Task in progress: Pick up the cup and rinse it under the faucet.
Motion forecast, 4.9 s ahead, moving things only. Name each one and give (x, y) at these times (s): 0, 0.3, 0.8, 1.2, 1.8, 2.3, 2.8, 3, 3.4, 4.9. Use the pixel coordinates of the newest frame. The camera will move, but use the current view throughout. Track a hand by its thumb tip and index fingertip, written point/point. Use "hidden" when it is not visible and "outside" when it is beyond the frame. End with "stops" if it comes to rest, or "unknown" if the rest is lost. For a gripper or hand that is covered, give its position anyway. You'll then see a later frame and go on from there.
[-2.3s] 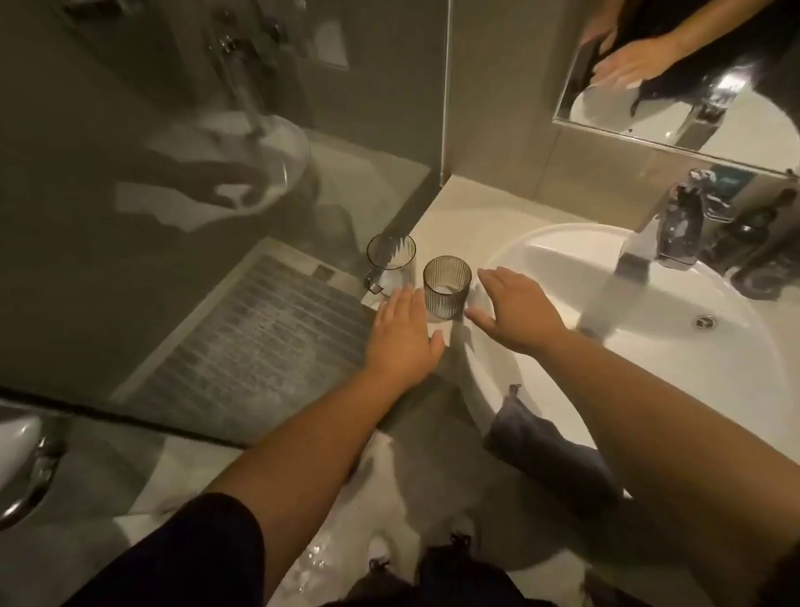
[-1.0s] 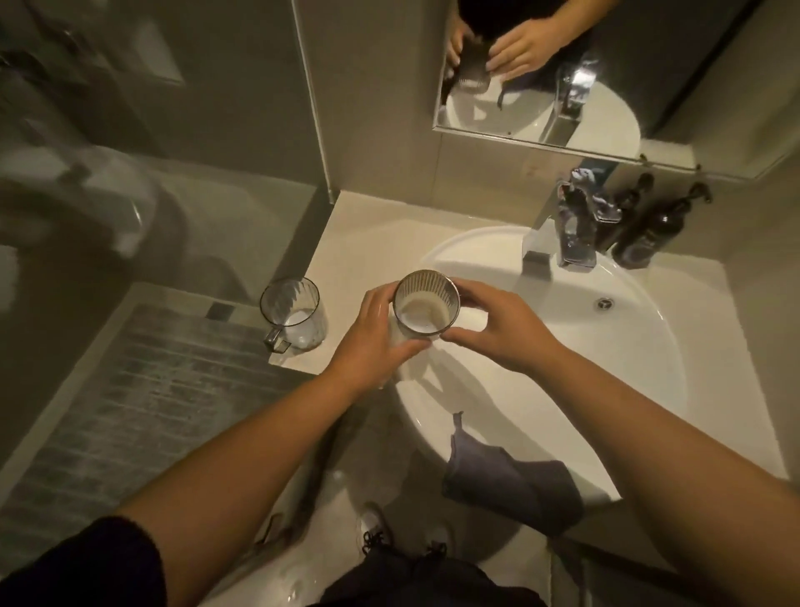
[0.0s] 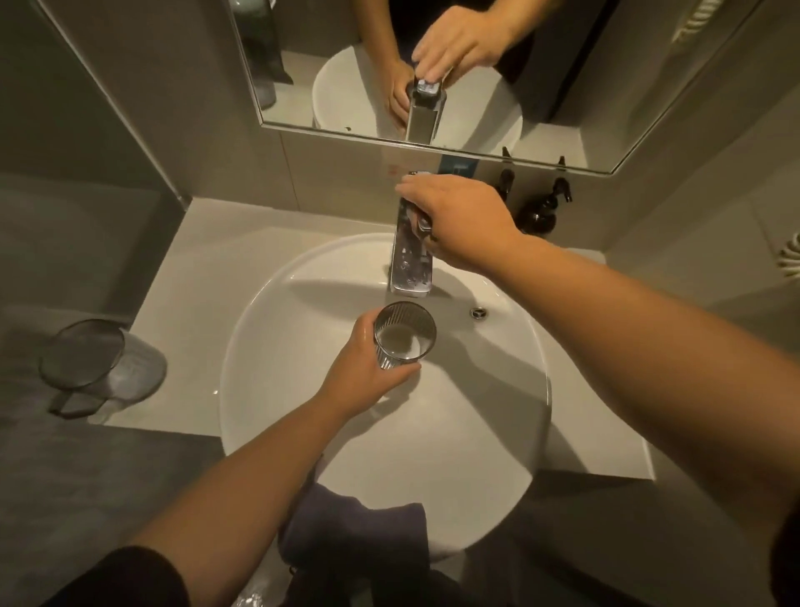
smoky ribbed glass cup: (404, 334) (400, 334) (404, 330) (408, 334) (399, 338) (396, 345) (406, 343) (399, 342) (403, 346) (297, 335)
chrome faucet lever: (421, 213) (426, 190) (427, 190) (428, 189) (425, 203) stops
left hand: (417, 364)/(386, 311) (417, 367)/(384, 309) (418, 366)/(391, 310) (424, 366)/(396, 312) (412, 366)/(394, 314) (382, 315)/(401, 327) (376, 313)/(413, 328) (373, 314)/(408, 326) (386, 311)/(415, 334) (288, 322)/(277, 285)
right hand: (419, 218)/(400, 188) (424, 193)/(396, 170) (420, 192)/(398, 174) (429, 205)/(410, 161) (428, 330)/(403, 321) (416, 330)/(403, 336) (397, 337)/(415, 323) (414, 329)/(418, 314) (411, 323)/(400, 329) (306, 342)/(301, 314)

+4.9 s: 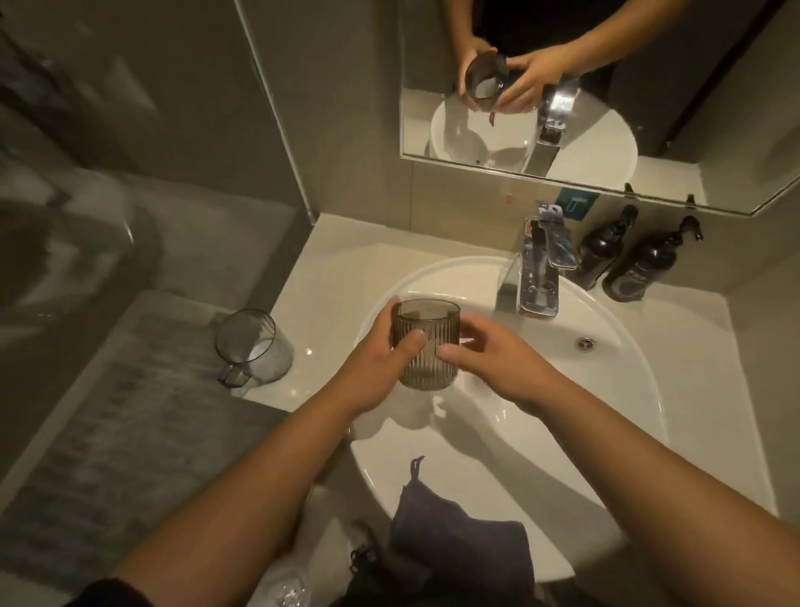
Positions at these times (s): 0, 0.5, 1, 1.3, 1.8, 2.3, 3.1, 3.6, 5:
smoky ribbed glass cup: (426, 342) (342, 279) (338, 288) stops
clear glass mug with handle: (252, 347) (252, 347) (252, 347) (252, 347) (252, 347) (252, 347) (257, 335) (409, 322) (509, 351)
chrome faucet lever: (558, 239) (558, 239) (558, 239) (558, 239) (558, 239) (558, 239) (558, 239) (558, 239) (562, 217)
left hand: (419, 329)/(408, 295) (355, 303)/(334, 263) (347, 313)/(328, 279) (348, 314)/(330, 284) (344, 324)/(311, 292) (232, 384)/(210, 357) (229, 361)/(238, 368) (383, 338)/(384, 356) (481, 364)/(479, 383)
right hand: (437, 349)/(431, 323) (351, 309)/(353, 259) (352, 308)/(352, 273) (357, 307)/(358, 277) (369, 299)/(380, 262) (286, 374)/(286, 326) (293, 364)/(282, 312) (494, 305)/(490, 262) (570, 241)/(567, 198)

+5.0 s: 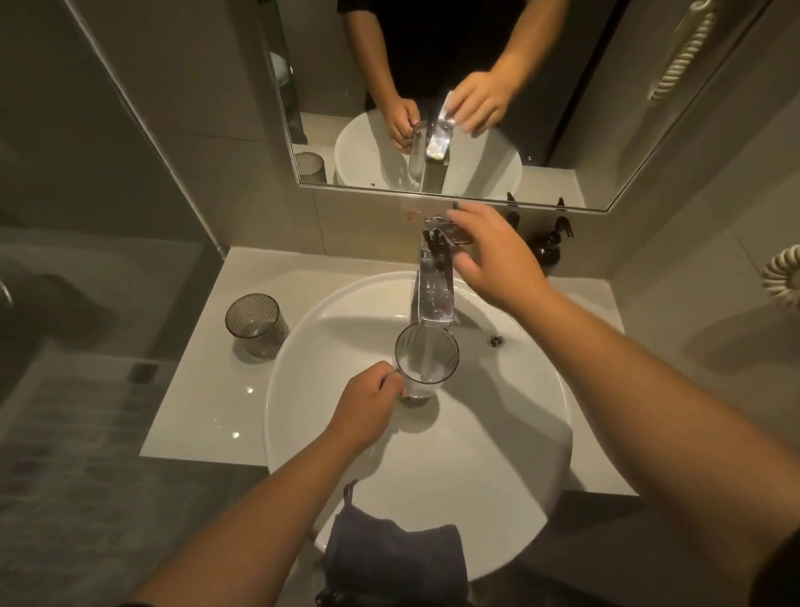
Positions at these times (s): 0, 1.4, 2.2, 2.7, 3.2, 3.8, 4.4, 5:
clear glass mug with handle: (425, 359) (425, 369) (428, 366) (423, 370) (413, 368) (418, 373) (384, 392) (335, 366)
left hand: (398, 377)/(399, 395) (391, 353)/(395, 365) (412, 372)/(408, 350) (411, 357)/(416, 366) (387, 344)/(415, 359) (415, 351)/(427, 362) (380, 362)/(393, 378) (343, 398)/(301, 340)
right hand: (457, 250)/(449, 211) (424, 368)/(425, 352) (426, 352)/(420, 350) (445, 346)/(432, 357) (435, 352)/(431, 339) (473, 318)/(468, 300) (471, 324)/(452, 296) (327, 371)/(334, 348)

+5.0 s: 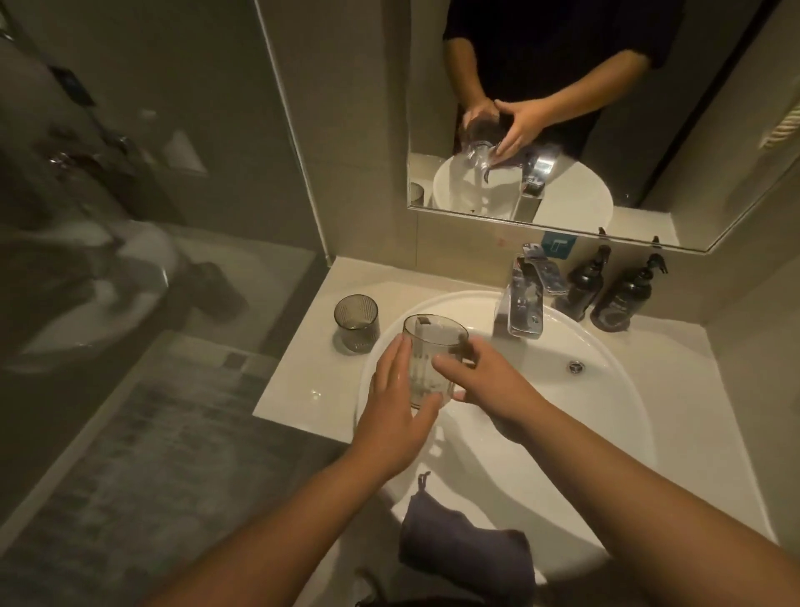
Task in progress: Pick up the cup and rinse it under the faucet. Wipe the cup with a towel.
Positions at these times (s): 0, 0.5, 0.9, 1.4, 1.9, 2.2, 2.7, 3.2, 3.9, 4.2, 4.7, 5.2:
clear glass mug with handle: (432, 357) (338, 358) (307, 369) (309, 374) stops
dark purple towel: (465, 548) (465, 548) (465, 548) (465, 548) (465, 548) (465, 548) (463, 552) (463, 553) (461, 508) (415, 464) (328, 363) (317, 367)
left hand: (436, 385)/(406, 330) (317, 378)/(293, 320) (293, 396)/(276, 363) (296, 398)/(280, 368) (281, 395)/(265, 367) (369, 460)/(383, 426) (453, 550)/(455, 507) (440, 569)/(447, 538) (431, 489)/(432, 499) (379, 451)/(380, 458) (262, 370)/(265, 362) (280, 379)/(285, 378)
right hand: (429, 356)/(433, 341) (332, 389)/(339, 322) (308, 398)/(315, 331) (306, 400)/(314, 344) (346, 378)/(347, 340) (416, 437)/(421, 411) (459, 583)/(472, 548) (495, 592)/(479, 549) (498, 532)/(478, 505) (436, 472)/(429, 456) (336, 360)/(317, 348) (311, 367)/(304, 361)

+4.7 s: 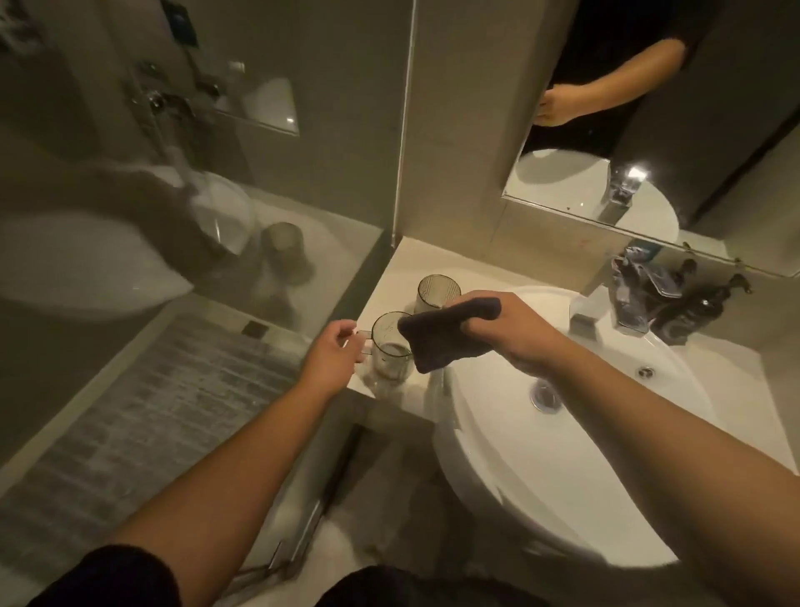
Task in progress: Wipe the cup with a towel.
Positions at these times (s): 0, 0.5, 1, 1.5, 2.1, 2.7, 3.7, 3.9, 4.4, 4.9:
clear glass mug with handle: (390, 347) (396, 350) (410, 350) (450, 312) (500, 292) (543, 274) (584, 275) (580, 284) (606, 285) (578, 289)
dark purple towel: (444, 333) (405, 340) (417, 349) (460, 322) (489, 305) (536, 287) (560, 281) (546, 278) (585, 291) (547, 293)
left hand: (360, 334)/(359, 326) (371, 345)/(370, 346) (391, 350)/(383, 360) (457, 343)/(449, 339) (473, 224)/(498, 236) (510, 208)/(533, 206) (563, 180)/(590, 199) (569, 181)/(595, 218) (563, 197)/(598, 196) (580, 178)/(601, 216)
right hand: (468, 329)/(445, 316) (408, 337)/(397, 331) (401, 339)/(399, 343) (459, 324)/(442, 311) (501, 335)/(472, 314) (568, 307)/(527, 252) (601, 341)/(550, 290) (576, 357)/(517, 297) (643, 317)/(562, 252) (581, 354)/(525, 297)

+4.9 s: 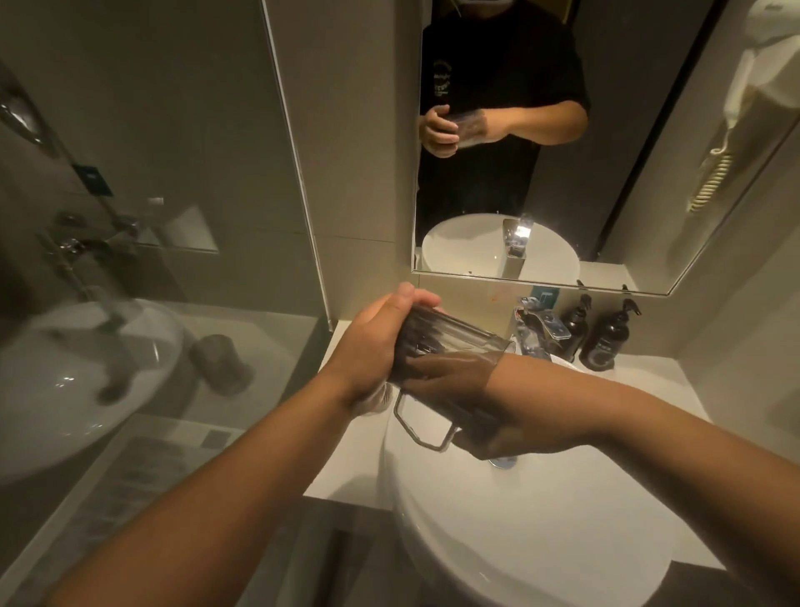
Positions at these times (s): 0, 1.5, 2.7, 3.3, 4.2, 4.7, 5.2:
clear glass mug with handle: (448, 368) (458, 351) (437, 343) (430, 357) (431, 310) (408, 301) (394, 293)
dark purple towel: (435, 370) (458, 365) (490, 322) (467, 315) (474, 297) (449, 311) (413, 277)
left hand: (415, 280)/(446, 304) (411, 289)/(439, 282) (403, 333)/(440, 341) (403, 316)/(462, 335) (426, 278)/(431, 283) (366, 270)/(421, 281) (392, 264)/(389, 244)
right hand: (456, 432)/(397, 389) (441, 413)/(407, 354) (451, 371)/(467, 312) (483, 347)/(467, 286) (469, 289)/(473, 226) (445, 293)/(442, 235) (388, 328)/(419, 250)

